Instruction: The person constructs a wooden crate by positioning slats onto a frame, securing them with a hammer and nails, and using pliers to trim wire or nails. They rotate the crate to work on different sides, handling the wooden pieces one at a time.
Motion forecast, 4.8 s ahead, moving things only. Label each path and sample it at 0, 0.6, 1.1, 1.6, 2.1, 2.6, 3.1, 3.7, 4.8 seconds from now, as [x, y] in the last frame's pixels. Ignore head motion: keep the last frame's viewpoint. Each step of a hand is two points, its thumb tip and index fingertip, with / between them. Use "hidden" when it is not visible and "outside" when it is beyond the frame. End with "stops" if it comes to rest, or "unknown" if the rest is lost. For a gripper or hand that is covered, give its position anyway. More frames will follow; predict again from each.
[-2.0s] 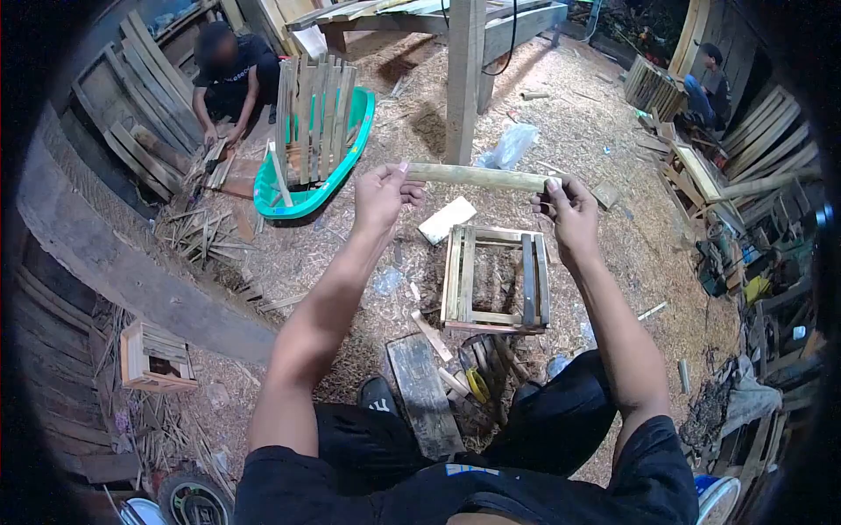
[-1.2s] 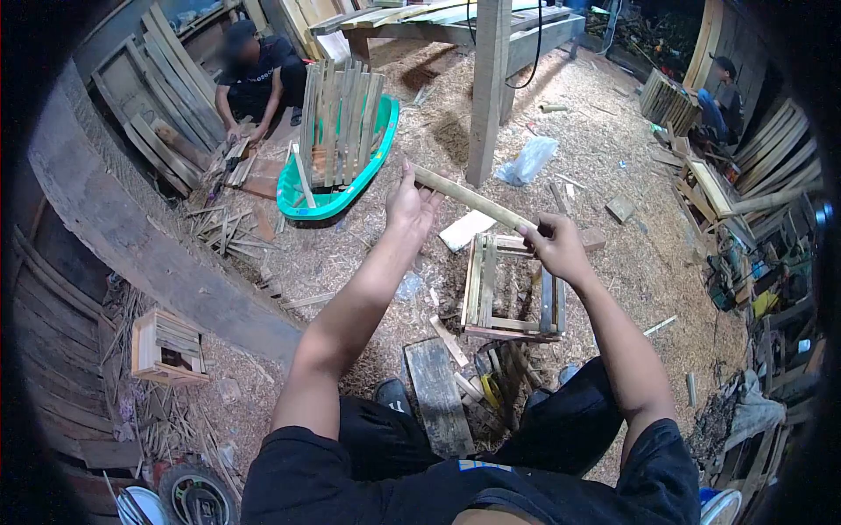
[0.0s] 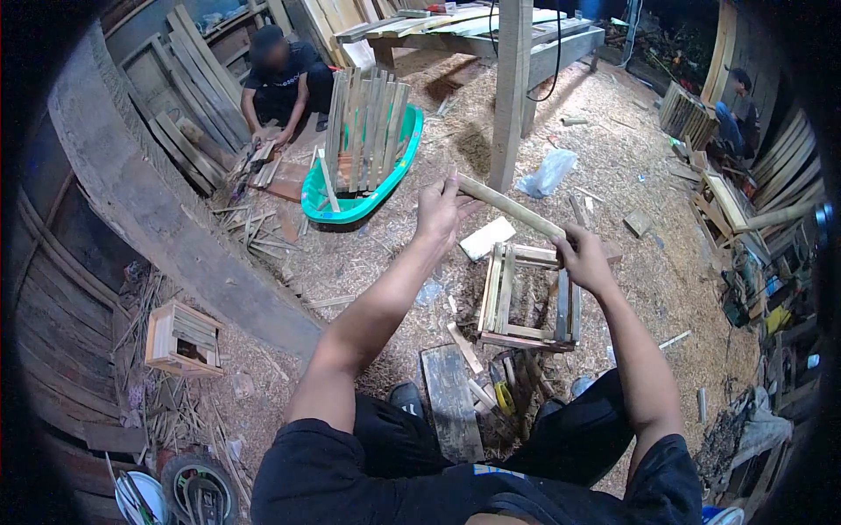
pale wooden slat: [510, 207] [519, 205] [528, 209] stops
left hand: [451, 169]/[466, 181] [456, 171]/[471, 183] [471, 189]/[479, 196] [465, 197]/[473, 203] [467, 197]/[480, 207] [461, 186]/[471, 193] [471, 197]/[474, 212] stops
right hand: [555, 237]/[559, 237] [566, 228]/[573, 226] [584, 219]/[578, 225] [579, 222]/[568, 229] [587, 223]/[574, 229] [581, 223]/[572, 228] [577, 228]/[574, 232] [578, 226]/[575, 232] [591, 218]/[583, 230]

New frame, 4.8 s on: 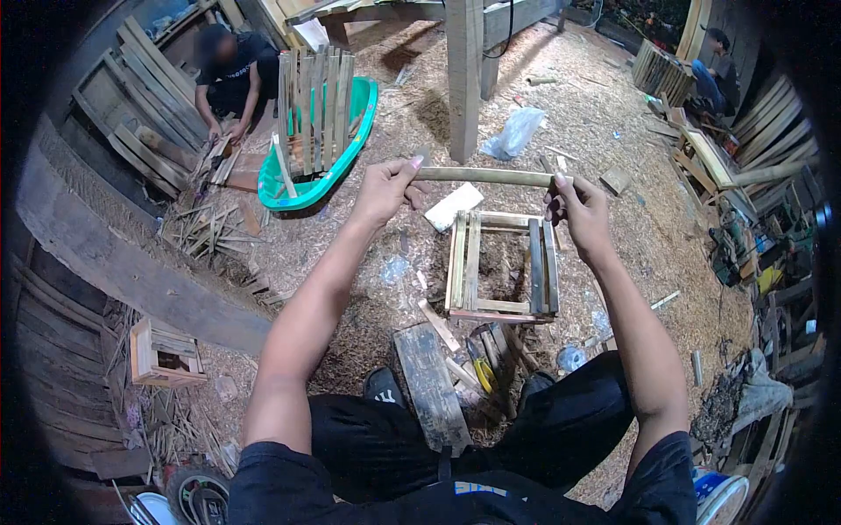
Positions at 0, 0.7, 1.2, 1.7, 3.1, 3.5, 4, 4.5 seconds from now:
pale wooden slat: [485, 175] [483, 170] [481, 168] [490, 170] [497, 172] [510, 188] [527, 233] [522, 266]
left hand: [418, 158]/[425, 176] [406, 146]/[420, 152] [405, 146]/[419, 153] [417, 156]/[429, 161] [426, 159]/[432, 174] [440, 194]/[444, 201] [406, 205]/[410, 213] [427, 206]/[431, 214]
right hand: [557, 175]/[549, 189] [540, 192]/[533, 182] [545, 188]/[537, 180] [558, 177]/[552, 186] [562, 174]/[553, 191] [581, 171]/[568, 177] [558, 183]/[558, 181] [518, 214]/[519, 211]

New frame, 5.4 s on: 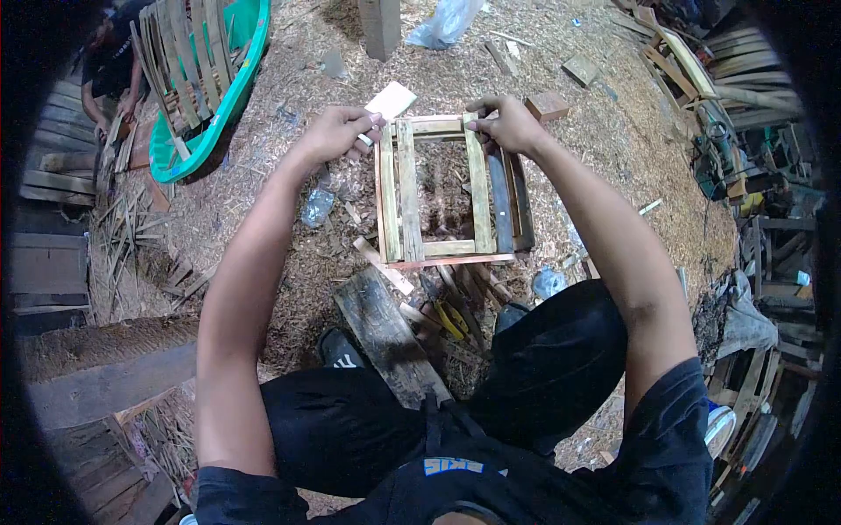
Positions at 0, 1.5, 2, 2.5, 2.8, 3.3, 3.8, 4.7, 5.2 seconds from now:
left hand: [379, 117]/[380, 127] [463, 187]/[451, 118] [461, 179]/[449, 118] unknown
right hand: [470, 124]/[471, 113] [476, 150]/[471, 111] [472, 149]/[469, 113] [473, 152]/[474, 114] [472, 151]/[479, 117] [477, 154]/[475, 117] [473, 151]/[476, 115] [474, 146]/[477, 116] [552, 163]/[552, 159]

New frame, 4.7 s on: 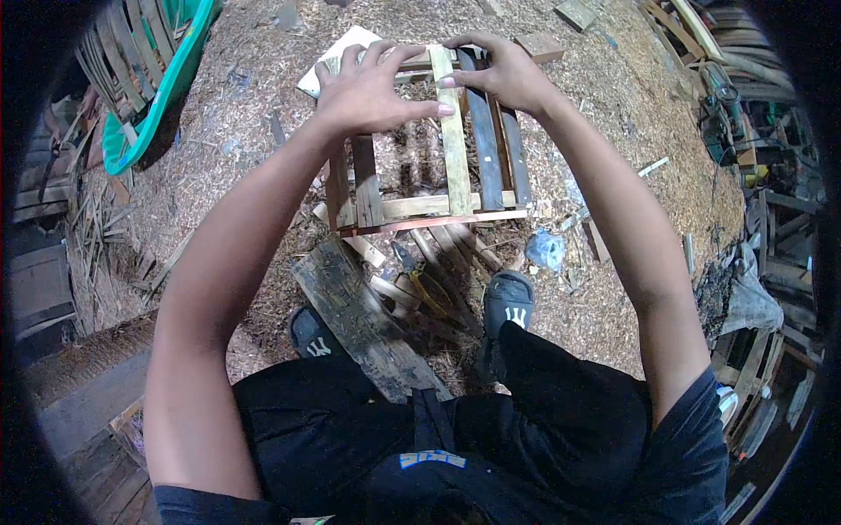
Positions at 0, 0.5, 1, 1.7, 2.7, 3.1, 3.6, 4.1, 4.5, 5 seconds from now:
small metal nail: hidden hidden hidden hidden hidden hidden hidden [497, 36] [456, 32] [440, 43]
left hand: [438, 118]/[413, 48] [434, 117]/[416, 49] [425, 110]/[411, 48] [424, 108]/[409, 47] [427, 113]/[413, 48] [433, 119]/[416, 47] [440, 119]/[428, 65] stops
right hand: [446, 82]/[449, 46] [550, 102]/[549, 98] [562, 254]/[557, 246] [557, 252]/[557, 244] [563, 256]/[564, 259] [568, 253]/[567, 249] [589, 169]/[584, 167] [501, 34]/[499, 33] [459, 34]/[459, 31] [450, 43]/[448, 36]

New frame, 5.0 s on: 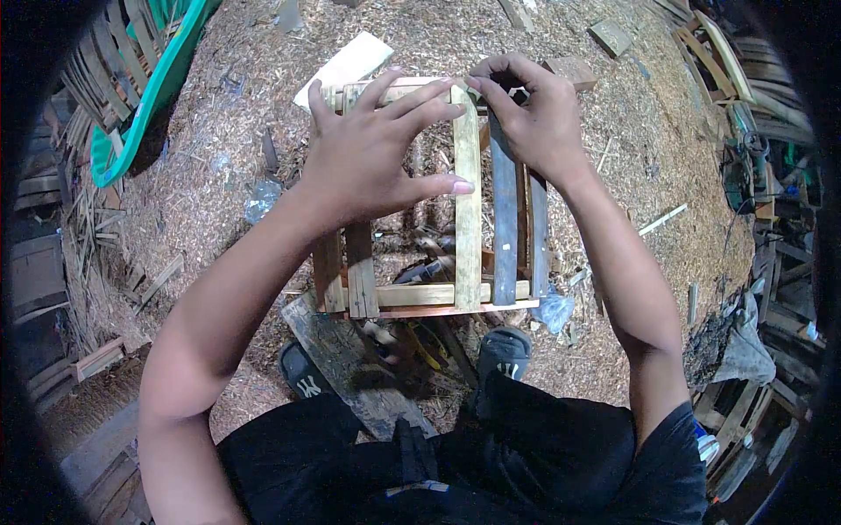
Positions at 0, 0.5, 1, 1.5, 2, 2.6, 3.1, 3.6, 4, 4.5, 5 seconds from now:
hammer with wooden handle: [448, 311] [448, 311] [448, 311] [448, 311] [448, 311] [448, 311] [448, 311] [448, 311] [453, 307] [453, 321] [476, 348]
left hand: [457, 191]/[451, 112] [449, 192]/[452, 110] [449, 189]/[449, 112] [451, 188]/[450, 111] [451, 188]/[449, 108] [453, 184]/[446, 108] [392, 215]/[388, 127] [288, 307]/[279, 239] [269, 257]/[262, 199] [256, 251]/[242, 178] [293, 188]/[285, 130]
right hand: [478, 83]/[477, 72] [473, 83]/[472, 75] [476, 89]/[479, 81] [474, 95]/[480, 87] [469, 94]/[476, 80] [525, 115]/[526, 103] [459, 321]/[451, 298] [437, 336]/[440, 318] [432, 313]/[448, 297] [426, 324]/[430, 301] [468, 379]/[454, 351]

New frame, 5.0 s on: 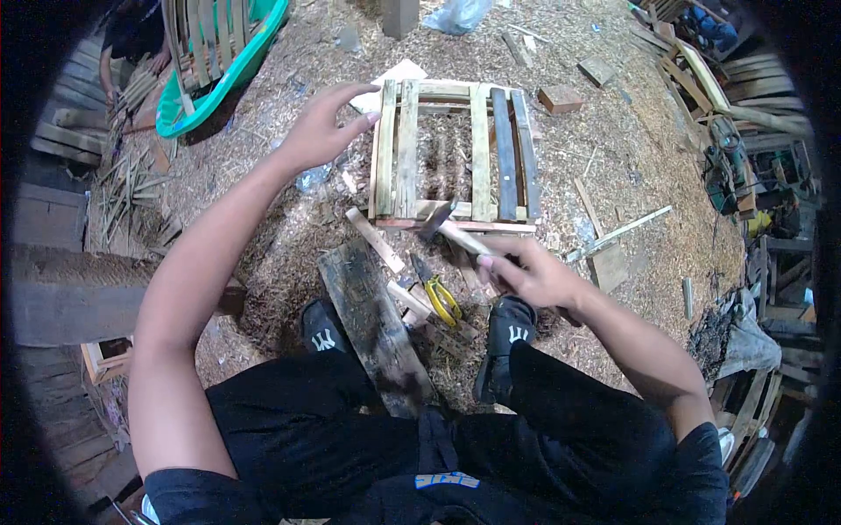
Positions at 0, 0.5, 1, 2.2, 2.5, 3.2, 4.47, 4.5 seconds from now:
hammer with wooden handle: [489, 256] [572, 147] [547, 104] [533, 94] [531, 94] [533, 86] [535, 94] [536, 95]
left hand: [375, 118]/[373, 88] [478, 80]/[474, 66] [480, 90]/[476, 83] [476, 88]/[476, 82] [476, 90]/[475, 83] [477, 91]/[477, 82] [477, 98]/[478, 84] [476, 101]/[479, 84]
right hand: [484, 268]/[472, 257] [565, 146]/[558, 123] [551, 117]/[543, 92] [546, 111]/[529, 83] [544, 111]/[525, 82] [546, 113]/[526, 81] [550, 115]/[532, 81] [551, 115]/[533, 81]

